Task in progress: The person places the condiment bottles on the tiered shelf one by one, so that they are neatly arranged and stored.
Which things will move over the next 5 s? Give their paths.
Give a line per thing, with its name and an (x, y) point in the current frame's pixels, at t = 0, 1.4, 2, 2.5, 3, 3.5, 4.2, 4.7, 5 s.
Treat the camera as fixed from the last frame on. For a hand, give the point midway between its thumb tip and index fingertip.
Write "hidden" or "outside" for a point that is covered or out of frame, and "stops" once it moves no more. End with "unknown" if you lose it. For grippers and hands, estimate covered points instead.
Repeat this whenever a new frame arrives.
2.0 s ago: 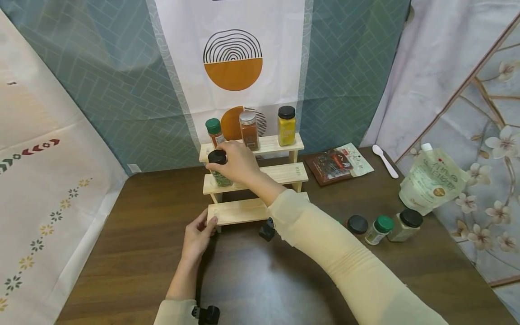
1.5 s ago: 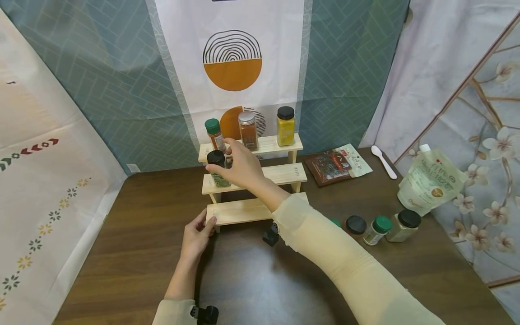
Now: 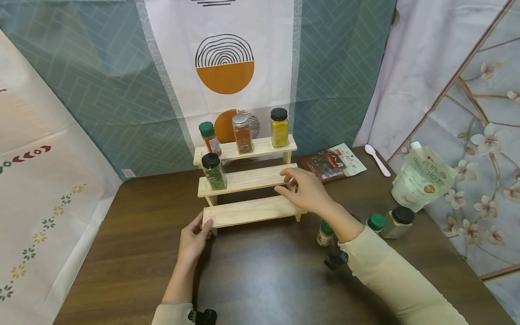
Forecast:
green-capped bottle with white label: (325, 235) (325, 235) (325, 235) (327, 228) (321, 213) (306, 190) (284, 172) (269, 167) (260, 165)
right hand: (275, 182) (317, 204) (320, 220) (321, 223) (317, 207) (302, 183) (278, 163) (263, 156) (253, 155)

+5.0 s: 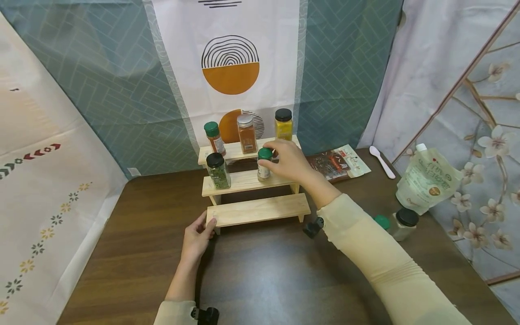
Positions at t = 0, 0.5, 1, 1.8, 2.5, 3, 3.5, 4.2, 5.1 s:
black-lidded jar of red spice: (349, 234) (349, 234) (349, 234) (349, 234) (349, 234) (349, 234) (349, 234) (352, 230) (343, 220)
right hand: (257, 155) (247, 157) (254, 162) (285, 176) (306, 190) (321, 198) (337, 209) (345, 226) (338, 214)

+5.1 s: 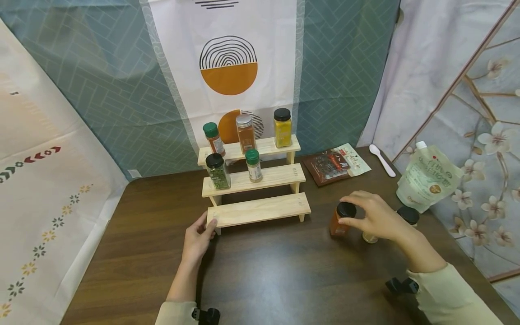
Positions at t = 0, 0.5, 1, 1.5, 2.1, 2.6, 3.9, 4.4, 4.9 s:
black-lidded jar of red spice: (342, 219) (335, 202) (326, 188) (317, 176) (305, 166) (297, 164) (289, 161) stops
right hand: (338, 213) (331, 194) (322, 179) (313, 168) (300, 155) (290, 152) (292, 152) (307, 162) (325, 176)

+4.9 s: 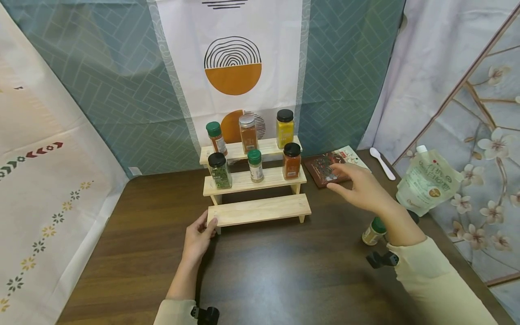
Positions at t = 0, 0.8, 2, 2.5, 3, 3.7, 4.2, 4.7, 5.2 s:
green-capped bottle of pale powder: (375, 232) (375, 232) (372, 225) (354, 214) (327, 209) (299, 202) (285, 200) (269, 200) (251, 201)
right hand: (327, 177) (353, 195) (369, 220) (353, 206) (325, 201) (293, 195) (279, 192) (261, 192) (242, 193)

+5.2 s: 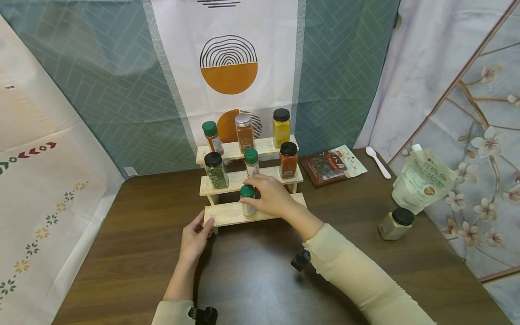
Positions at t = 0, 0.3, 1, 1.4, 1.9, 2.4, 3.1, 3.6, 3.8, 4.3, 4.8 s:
black-lidded jar of beige spice: (396, 224) (396, 224) (396, 224) (396, 224) (396, 224) (396, 224) (396, 224) (396, 224) (404, 221) (393, 219) (360, 207)
right hand: (239, 193) (230, 194) (251, 196) (275, 196) (302, 196) (327, 195) (366, 194) (387, 209) (392, 214) (381, 214) (354, 204)

